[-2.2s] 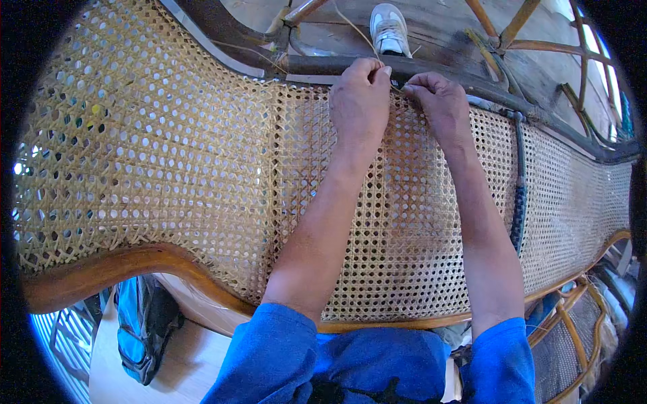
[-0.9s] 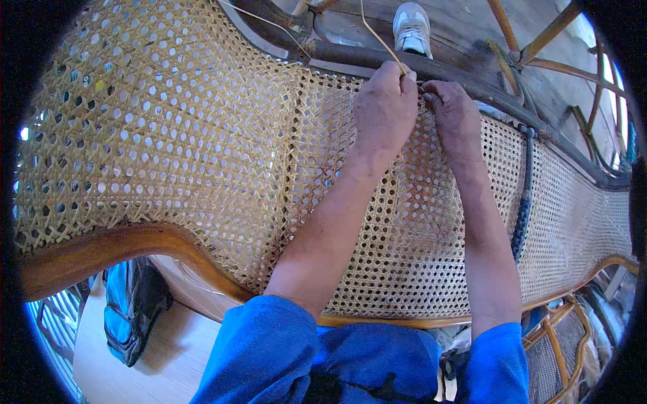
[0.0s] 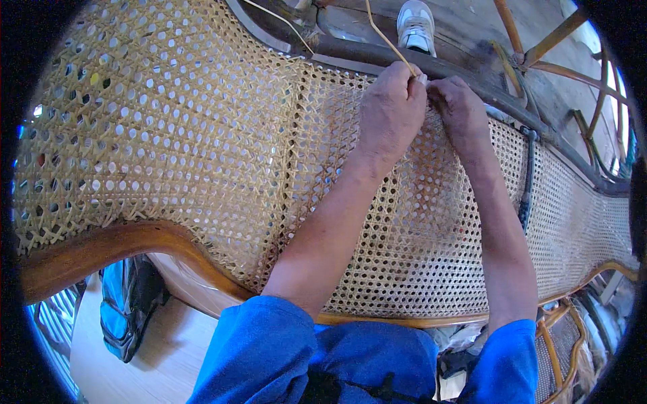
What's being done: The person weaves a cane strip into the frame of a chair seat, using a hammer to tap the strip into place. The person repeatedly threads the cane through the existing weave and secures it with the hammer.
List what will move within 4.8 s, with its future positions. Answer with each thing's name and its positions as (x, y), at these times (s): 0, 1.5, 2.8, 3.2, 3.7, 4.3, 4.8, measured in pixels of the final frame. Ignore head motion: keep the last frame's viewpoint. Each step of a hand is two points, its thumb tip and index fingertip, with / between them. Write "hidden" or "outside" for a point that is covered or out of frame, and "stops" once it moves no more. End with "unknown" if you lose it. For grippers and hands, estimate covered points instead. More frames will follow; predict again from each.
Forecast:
left hand: (420, 78)/(413, 74) (410, 72)/(402, 68) (434, 217)/(438, 200) (434, 213)/(440, 197) (434, 214)/(441, 196) (437, 215)/(440, 198) (493, 306)/(490, 321)
right hand: (441, 95)/(431, 86) (457, 78)/(450, 69) (451, 325)/(453, 323) (454, 321)/(456, 318) (458, 320)/(459, 318) (452, 336)/(451, 333) (475, 348)/(475, 342)

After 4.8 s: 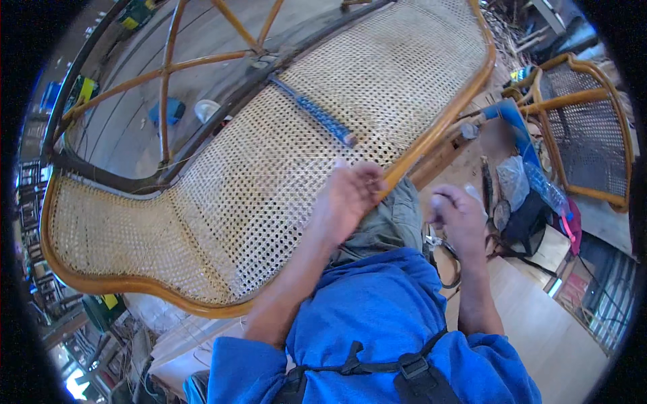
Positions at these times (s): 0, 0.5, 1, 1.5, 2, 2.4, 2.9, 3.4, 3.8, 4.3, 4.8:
long thin cane strip: hidden (141, 187) (141, 187) (141, 187) (141, 187) (141, 187) (147, 165) (151, 162) (149, 167) (146, 171) (146, 172)
small wooden peg: hidden (380, 196) (358, 189) (330, 182) (303, 187) (240, 170) (214, 141) (213, 146) (214, 144) stops
left hand: (340, 159)/(377, 168) (348, 172)/(382, 176) (352, 173)/(395, 186) (318, 182)/(332, 193) (301, 193)/(299, 191) (233, 173)/(234, 174) (195, 152)/(195, 156) (196, 150)/(197, 153) stops
right hand: (435, 198)/(430, 195) (395, 196)/(391, 191) (384, 209)/(383, 199) (336, 173)/(334, 171) (300, 174)/(299, 180) (239, 160)/(237, 161) (217, 137)/(216, 134) (216, 139)/(215, 138) (217, 138)/(214, 136) (219, 139)/(218, 137) (222, 138)/(218, 138)

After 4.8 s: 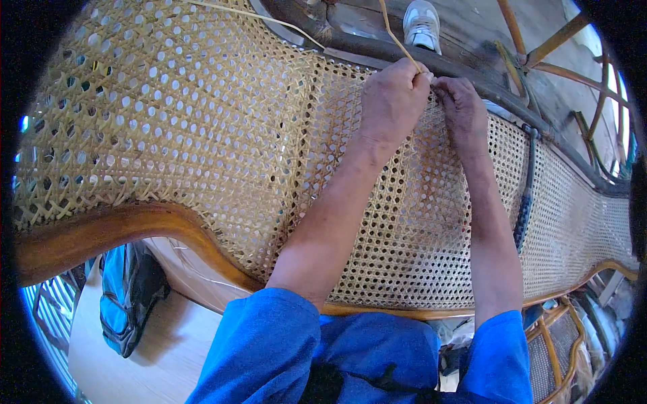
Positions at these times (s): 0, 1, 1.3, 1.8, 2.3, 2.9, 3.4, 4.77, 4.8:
hammer with blue wrapped handle: (529, 190) (523, 202) (517, 195) (472, 176) (470, 171) (506, 167) (494, 156) (509, 186) (517, 188)
long thin cane strip: (392, 35) (391, 35) (391, 34) (392, 33) (393, 35) (393, 36) (399, 35) (377, 22) (376, 21)
left hand: (428, 75)/(421, 72) (421, 78)/(404, 76) (418, 77)/(401, 77) (416, 76)/(403, 78) (418, 76)/(404, 77) (416, 77)/(401, 77) (418, 77)/(402, 77) (421, 73)/(404, 73) (420, 72)/(403, 72)
right hand: (442, 91)/(438, 81) (524, 211)/(536, 205) (513, 214)/(511, 203) (468, 201)/(466, 198) (466, 196)/(466, 192) (482, 190)/(488, 181) (490, 166)/(503, 176) (501, 194)/(504, 193) (508, 198)/(512, 195)

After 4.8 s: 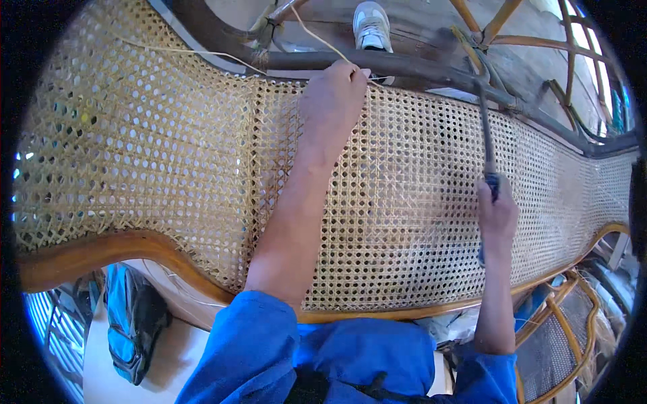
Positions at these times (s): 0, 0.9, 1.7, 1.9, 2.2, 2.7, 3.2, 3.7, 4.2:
hammer with blue wrapped handle: (490, 170) (519, 194) (518, 184) stops
long thin cane strip: (310, 33) (301, 43) (323, 52) (323, 52) (323, 52) (323, 52) (323, 52) (328, 31) (325, 32)
small wooden peg: hidden hidden (460, 165) (450, 177) (446, 177) (435, 172) (407, 121) (382, 84) (380, 84)
left hand: (365, 73)/(351, 76) (339, 59)/(331, 74) (380, 120)/(459, 142) (390, 121)/(454, 141) (438, 164)/(441, 183) (429, 164)/(427, 182) (357, 88)/(344, 92) (366, 71)/(354, 73) (365, 70)/(353, 73)
right hand: (481, 182)/(487, 178) (511, 212)/(521, 206) (447, 194)/(455, 180) (449, 183)/(455, 171) (466, 178)/(464, 171) (447, 169)/(444, 167) (410, 98)/(408, 97) (393, 83)/(394, 77) (390, 85)/(392, 77)

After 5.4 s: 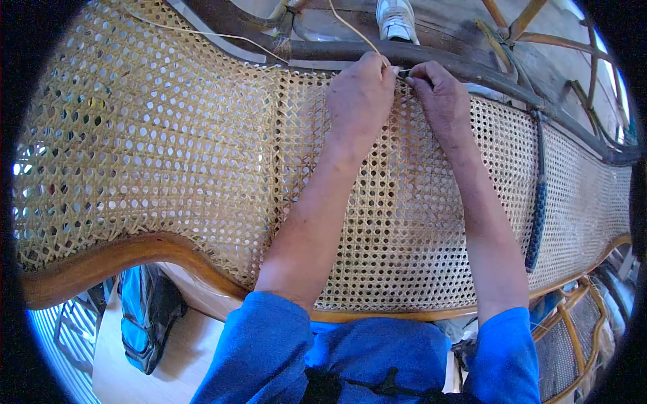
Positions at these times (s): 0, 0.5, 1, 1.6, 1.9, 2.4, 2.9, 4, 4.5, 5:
hammer with blue wrapped handle: (542, 187) (542, 187) (542, 187) (542, 187) (542, 187) (542, 187) (545, 182) (517, 189) (518, 186) (493, 173)
long thin cane strip: (349, 26) (353, 29) (340, 42) (341, 45) (347, 43) (354, 35) (355, 24) (361, 48) (351, 42) (339, 36)
left hand: (397, 68)/(384, 67) (394, 72)/(384, 72) (402, 76)/(393, 75) (406, 79)/(397, 78) (404, 76)/(393, 74) (395, 67)/(383, 70) (396, 65)/(374, 70) (400, 77)/(393, 74) (406, 75)/(396, 72) (379, 68)/(361, 68)
right hand: (412, 77)/(414, 71) (419, 78)/(415, 68) (419, 78)/(415, 68) (417, 80)/(415, 71) (416, 81)/(413, 70) (426, 85)/(418, 66) (542, 182)/(544, 180) (518, 173)/(508, 181) (520, 171)/(508, 174) (482, 177)/(485, 170)

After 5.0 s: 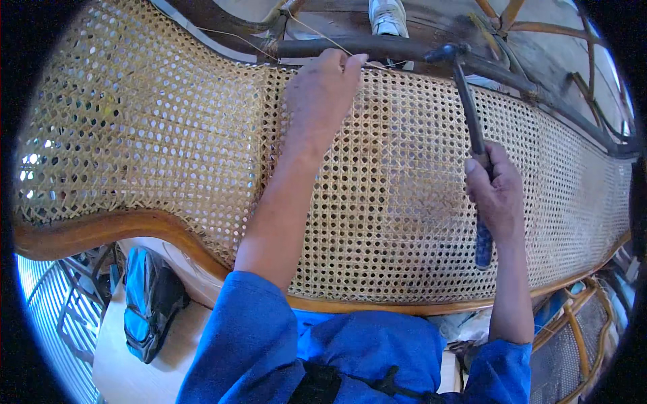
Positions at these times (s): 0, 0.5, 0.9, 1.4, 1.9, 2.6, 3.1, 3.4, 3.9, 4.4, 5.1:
hammer with blue wrapped handle: (479, 157) (452, 139) (451, 128) (459, 139) (467, 135) (532, 183) stops
long thin cane strip: (318, 33) (343, 22) (348, 25) (347, 26) (344, 26) (321, 20) (294, 7) (310, 21) (305, 17) (307, 31) (305, 38)
small metal awl: hidden hidden hidden hidden hidden hidden hidden hidden hidden (520, 322) (416, 88)
left hand: (358, 61)/(343, 62) (370, 63)/(360, 64) (371, 59)/(359, 62) (370, 61)/(360, 64) (369, 61)/(359, 63) (367, 61)/(354, 60) (352, 49)/(339, 48) (344, 42)/(327, 43) (348, 43)/(330, 50) (372, 59)/(367, 59) (379, 70)/(378, 64)
right hand: (468, 162)/(472, 156) (443, 140)/(455, 147) (441, 123)/(450, 140) (448, 112)/(455, 140) (455, 111)/(464, 143) (557, 190)/(563, 181) (443, 327)/(443, 326) (450, 334)/(449, 333) (459, 332)/(454, 335) (512, 331)/(517, 323) (428, 97)/(437, 108)

